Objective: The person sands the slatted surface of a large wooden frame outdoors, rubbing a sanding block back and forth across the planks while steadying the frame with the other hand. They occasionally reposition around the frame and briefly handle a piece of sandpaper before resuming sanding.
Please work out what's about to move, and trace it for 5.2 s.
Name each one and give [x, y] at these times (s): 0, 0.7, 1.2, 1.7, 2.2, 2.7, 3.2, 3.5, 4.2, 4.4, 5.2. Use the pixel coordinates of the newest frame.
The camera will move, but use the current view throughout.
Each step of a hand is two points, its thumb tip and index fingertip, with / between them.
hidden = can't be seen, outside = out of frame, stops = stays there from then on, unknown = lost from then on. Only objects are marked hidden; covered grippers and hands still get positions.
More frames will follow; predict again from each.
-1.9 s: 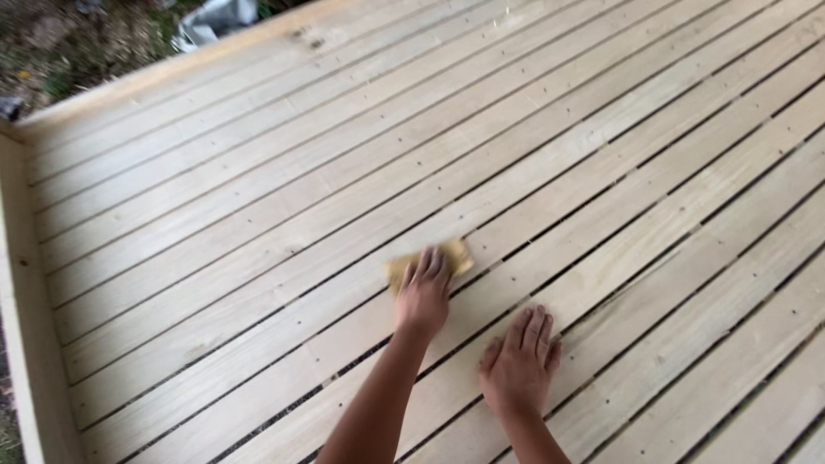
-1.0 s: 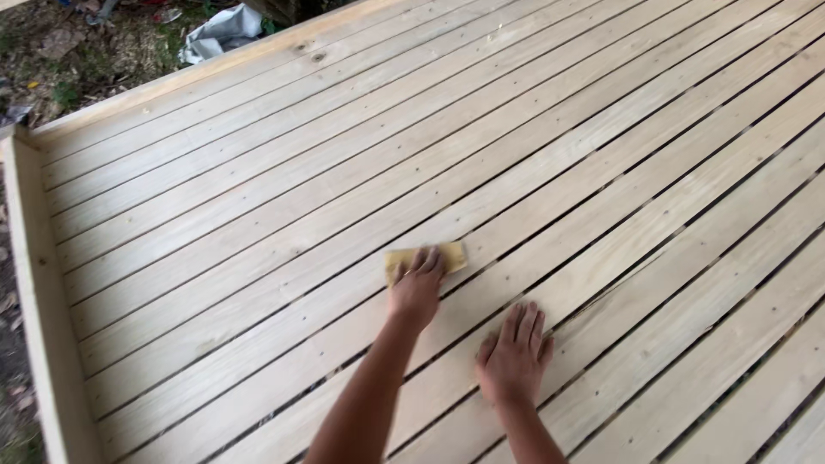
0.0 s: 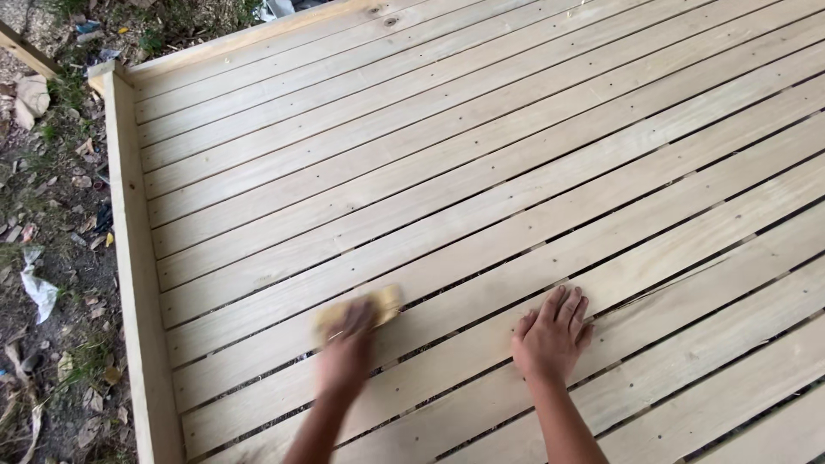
yellow sandpaper sheet: [357, 313] [465, 269] [439, 280] [350, 310] [417, 327] [307, 376] [373, 321] [348, 331] [356, 325] [384, 305] [356, 342]
left hand: [367, 335]/[371, 303] [480, 288]/[480, 262] [452, 304]/[455, 270] [352, 330]/[355, 300] [425, 348]/[427, 316] [310, 406]/[313, 369] [388, 333]/[382, 303] [358, 347]/[360, 315] [372, 336]/[375, 306] [402, 310]/[400, 283] [362, 370]/[369, 324]
right hand: [532, 315]/[564, 288] [531, 315]/[563, 287] [532, 315]/[564, 288] [535, 308]/[565, 283] [534, 301]/[563, 274] [529, 293]/[561, 265] [506, 312]/[540, 280] [504, 311]/[539, 278] [455, 314]/[489, 281] [459, 313]/[493, 283] [465, 315]/[472, 285]

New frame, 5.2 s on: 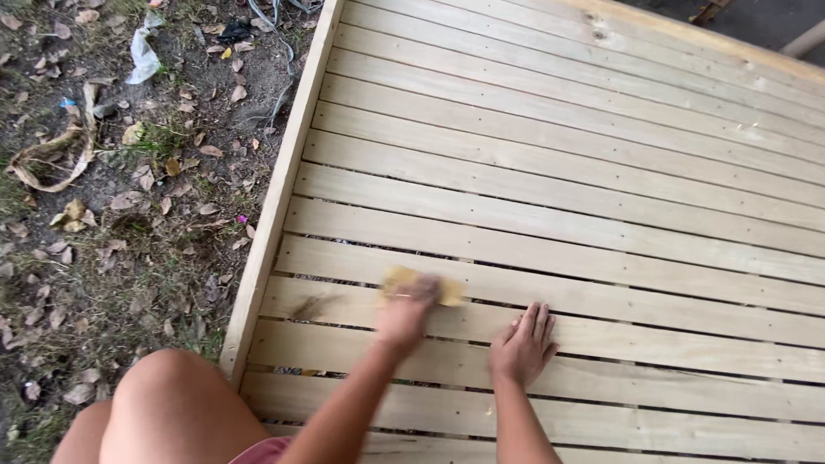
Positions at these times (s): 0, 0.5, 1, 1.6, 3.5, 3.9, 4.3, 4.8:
yellow sandpaper sheet: [421, 286] [483, 287] [334, 264] [317, 257] [327, 246] [409, 261] [354, 201] [353, 277]
left hand: [413, 311]/[440, 279] [488, 313]/[503, 283] [352, 272]/[350, 240] [329, 272]/[331, 239] [347, 269]/[353, 242] [397, 249]/[409, 253] [262, 216]/[260, 223] [265, 234]/[269, 248]
right hand: [516, 321]/[536, 302] [510, 323]/[533, 305] [512, 322]/[532, 303] [511, 322]/[533, 302] [515, 310]/[539, 290] [449, 240]/[450, 231] [362, 227]/[358, 204] [305, 269]/[306, 236]

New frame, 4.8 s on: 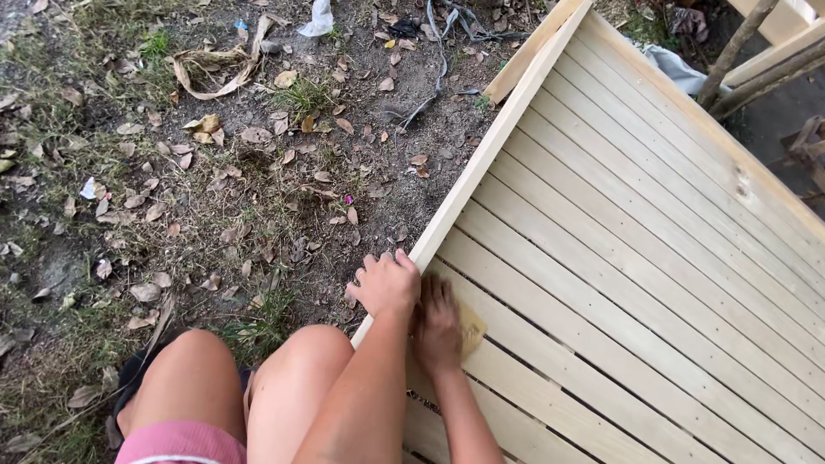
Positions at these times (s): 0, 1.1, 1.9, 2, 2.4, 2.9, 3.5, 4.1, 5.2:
yellow sandpaper sheet: [458, 326] [457, 338] [455, 330] [452, 336] [462, 349] [460, 338] [454, 315] [489, 348] [541, 370]
right hand: [417, 299]/[429, 268] [431, 325]/[430, 290] [424, 318]/[430, 282] [424, 321]/[428, 285] [431, 335]/[435, 297] [430, 325]/[430, 287] [426, 314]/[427, 278] [455, 345]/[454, 309] [505, 346]/[514, 318]

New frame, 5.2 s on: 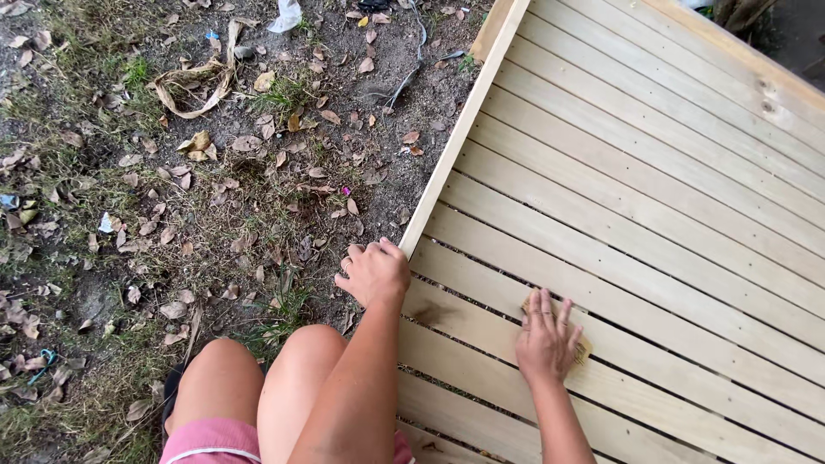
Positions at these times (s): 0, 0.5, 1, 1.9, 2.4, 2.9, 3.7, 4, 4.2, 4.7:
yellow sandpaper sheet: [557, 330] [531, 313] [527, 327] [453, 303] [469, 315] [601, 393] [518, 332] [541, 326] [635, 413] [513, 310]
left hand: [382, 241]/[380, 253] [384, 240]/[381, 251] [384, 240]/[381, 250] [384, 243]/[379, 252] [399, 243]/[377, 245] [397, 243]/[372, 248] [398, 244]/[373, 251] [401, 239]/[375, 246] stops
right hand: [517, 312]/[522, 282] [491, 294]/[494, 265] [487, 316]/[487, 286] [414, 304]/[420, 269] [437, 298]/[448, 268] [569, 332]/[587, 313] [478, 300]/[493, 271] [501, 310]/[503, 277] [598, 356]/[615, 336] [472, 305]/[474, 278]

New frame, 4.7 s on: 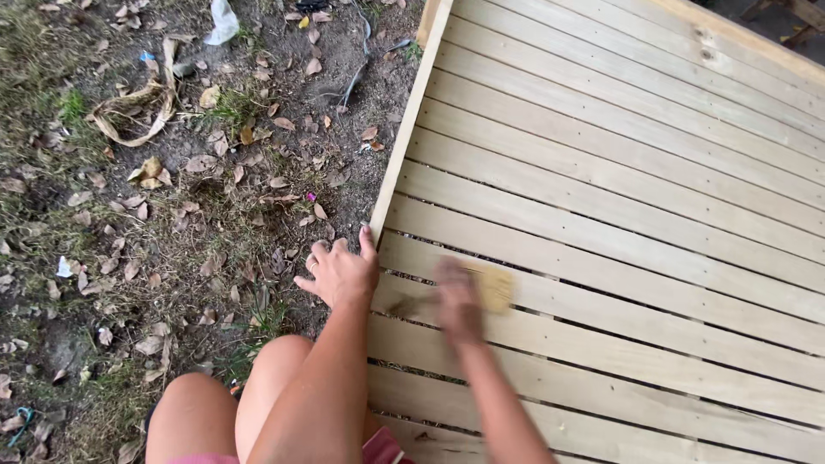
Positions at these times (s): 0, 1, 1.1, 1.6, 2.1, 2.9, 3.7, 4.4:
yellow sandpaper sheet: [485, 285] [587, 342] [519, 302] [607, 346] [430, 284] [528, 267] [576, 341] [631, 359]
left hand: [364, 232]/[344, 244] [365, 232]/[346, 244] [366, 231]/[346, 242] [366, 232]/[348, 244] [365, 233]/[344, 239] [508, 290]/[512, 275] [553, 350]/[583, 337] [616, 371]/[640, 354]
right hand: [445, 287]/[443, 260] [543, 296]/[555, 277] [476, 276]/[484, 250] [546, 306]/[569, 284] [397, 289]/[391, 259] [629, 355]/[643, 349] [598, 408]/[635, 399] [593, 408]/[630, 400]

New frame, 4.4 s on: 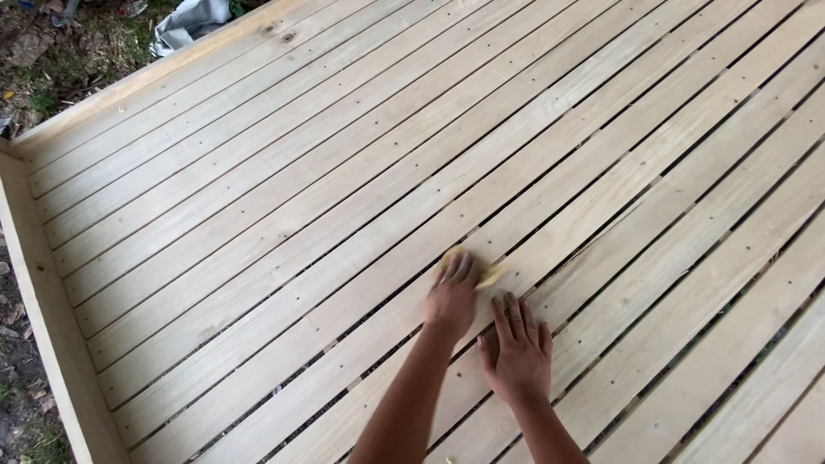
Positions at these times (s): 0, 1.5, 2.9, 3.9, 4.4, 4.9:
yellow sandpaper sheet: [470, 268] [469, 259] [468, 270] [476, 256] [451, 285] [457, 252]
left hand: [470, 290]/[472, 256] [448, 273]/[456, 249] [448, 281]/[458, 254] [457, 276]/[467, 249] [442, 301]/[455, 277] [443, 273]/[447, 258]

